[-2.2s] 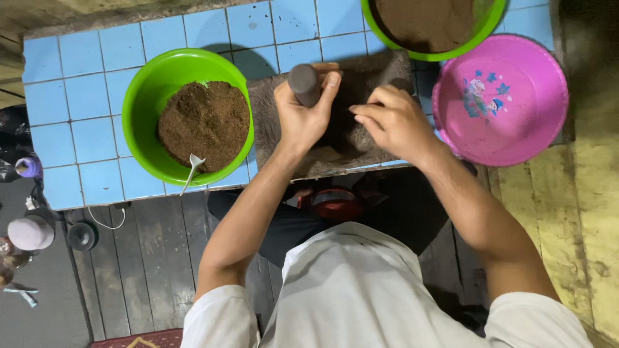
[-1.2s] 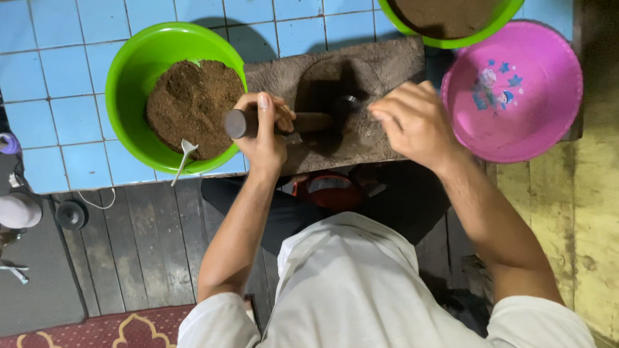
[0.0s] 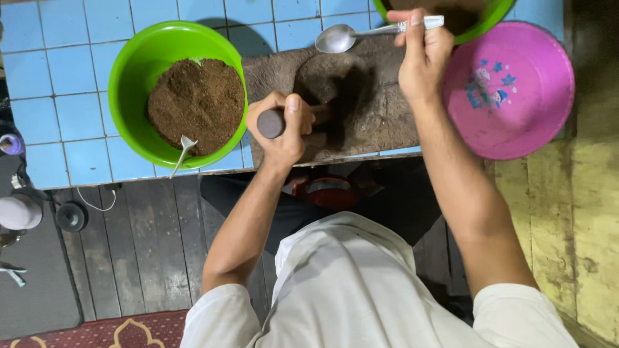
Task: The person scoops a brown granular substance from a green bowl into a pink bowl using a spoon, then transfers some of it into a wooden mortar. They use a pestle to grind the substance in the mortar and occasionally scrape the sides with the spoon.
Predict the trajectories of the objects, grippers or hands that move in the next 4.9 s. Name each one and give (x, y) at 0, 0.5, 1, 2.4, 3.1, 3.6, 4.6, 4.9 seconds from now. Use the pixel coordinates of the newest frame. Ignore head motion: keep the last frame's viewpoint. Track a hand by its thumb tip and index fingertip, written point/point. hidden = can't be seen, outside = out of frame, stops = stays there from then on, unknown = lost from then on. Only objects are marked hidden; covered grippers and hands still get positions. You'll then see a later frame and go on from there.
dark wooden pestle: (295, 118) (302, 101) (291, 113) (322, 109) (304, 131) (300, 136) (296, 126) (312, 121)
metal spoon: (377, 31) (358, 14) (384, 4) (354, 5) (344, 2) stops
left hand: (295, 95)/(291, 123) (307, 75)/(312, 99) (281, 94)/(286, 123) (346, 112)/(335, 119) (326, 112)/(318, 143) (300, 115)/(300, 147) (290, 116)/(283, 145) (323, 108)/(311, 135)
right hand: (417, 14)/(389, 20) (383, 6)/(367, 17) (386, 1)/(373, 18) (370, 17)/(360, 14) stops

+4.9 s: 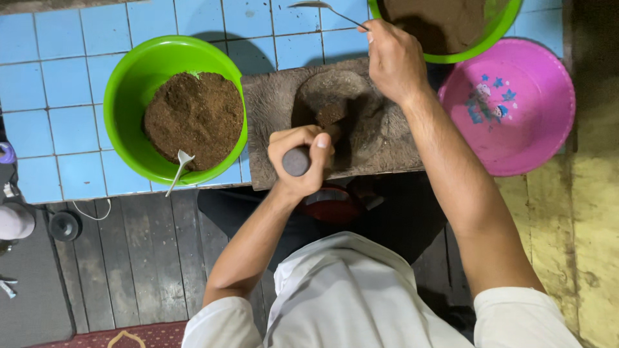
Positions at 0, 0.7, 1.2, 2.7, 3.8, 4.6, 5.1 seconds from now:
dark wooden pestle: (312, 147) (316, 141) (303, 156) (298, 155) (290, 150) (289, 156) (317, 154)
left hand: (324, 134)/(312, 160) (337, 118)/(325, 144) (311, 151)/(298, 173) (298, 145)/(292, 173) (275, 154)/(271, 177) (273, 159)/(274, 182) (319, 156)/(312, 179)

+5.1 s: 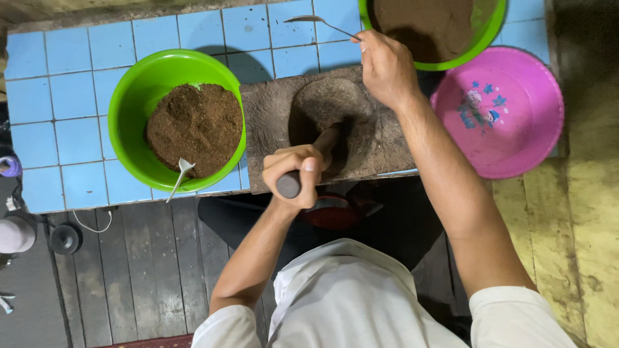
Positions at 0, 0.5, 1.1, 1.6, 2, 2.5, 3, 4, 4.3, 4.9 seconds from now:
dark wooden pestle: (311, 156) (311, 150) (292, 155) (303, 154) (298, 146) (300, 147) (306, 150) (314, 151) (302, 159) (312, 142)
left hand: (314, 157)/(308, 180) (327, 132)/(319, 158) (287, 143)/(282, 173) (304, 142)/(295, 170) (303, 122)/(289, 160) (300, 131)/(298, 162) (321, 125)/(311, 156) (330, 132)/(318, 159) (295, 151)/(295, 177) (318, 134)/(310, 159)

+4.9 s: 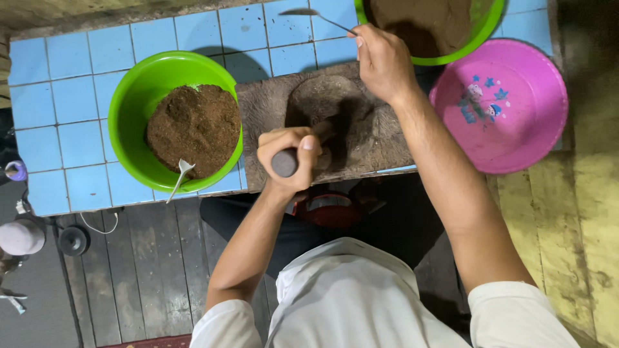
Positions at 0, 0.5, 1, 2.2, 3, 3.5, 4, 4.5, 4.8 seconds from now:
dark wooden pestle: (306, 144) (295, 143) (273, 155) (247, 150) (245, 147) (244, 141) stops
metal spoon: (334, 22) (332, 25) (332, 20) (364, 139) (361, 122) (359, 121) (358, 119) (359, 118) (362, 111)
left hand: (311, 136)/(305, 160) (307, 130)/(305, 152) (240, 146)/(254, 170) (160, 152)/(181, 166) (151, 151)/(178, 158) (156, 147)/(177, 156) (162, 146)/(180, 153) stops
right hand: (360, 38)/(351, 36) (360, 39)/(351, 39) (360, 38)/(350, 33) (380, 147)/(370, 140) (375, 134)/(369, 127) (372, 133)/(370, 129) (373, 132)/(372, 129) (374, 135)/(373, 132) (379, 127)/(378, 124)

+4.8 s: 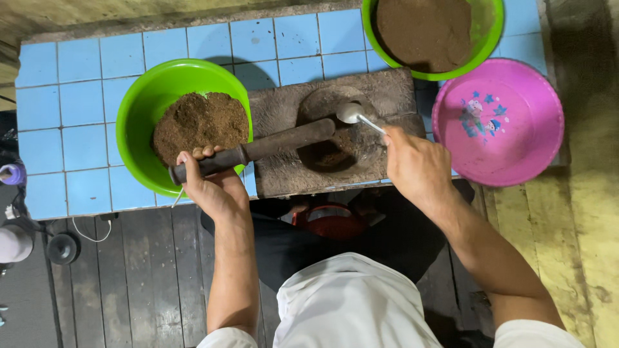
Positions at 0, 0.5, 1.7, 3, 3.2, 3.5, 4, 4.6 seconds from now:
metal spoon: (372, 125) (370, 128) (372, 139) (369, 147) (374, 131) (366, 140) (346, 117) (336, 115)
left hand: (179, 150)/(196, 160) (199, 153)/(185, 158) (196, 153)/(181, 155) (189, 150)/(182, 152) (190, 150)/(183, 154) (190, 149)/(183, 153) (191, 153)/(185, 157) (191, 154)/(187, 156)
right hand: (388, 141)/(387, 137) (385, 143)/(384, 140) (386, 155)/(387, 151) (382, 160)/(385, 161) (390, 150)/(391, 148) (375, 150)/(378, 148) (366, 119)/(358, 118) (357, 114)/(353, 114)

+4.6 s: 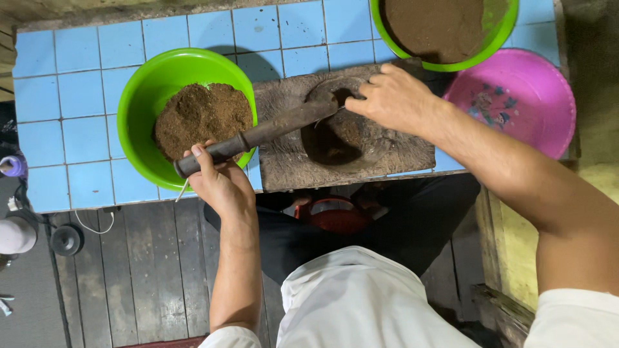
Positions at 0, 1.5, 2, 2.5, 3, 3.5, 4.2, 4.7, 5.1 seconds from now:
metal spoon: (343, 107) (370, 124) (363, 132) (361, 123) (359, 112) (369, 105) (367, 121) (367, 112) (365, 116)
right hand: (365, 106)/(361, 106) (386, 132)/(388, 129) (377, 134)/(381, 135) (371, 125)/(380, 125) (372, 119)/(379, 119) (396, 120)/(391, 112) (386, 127)/(382, 121) (396, 121)/(383, 111) (389, 122)/(383, 118)

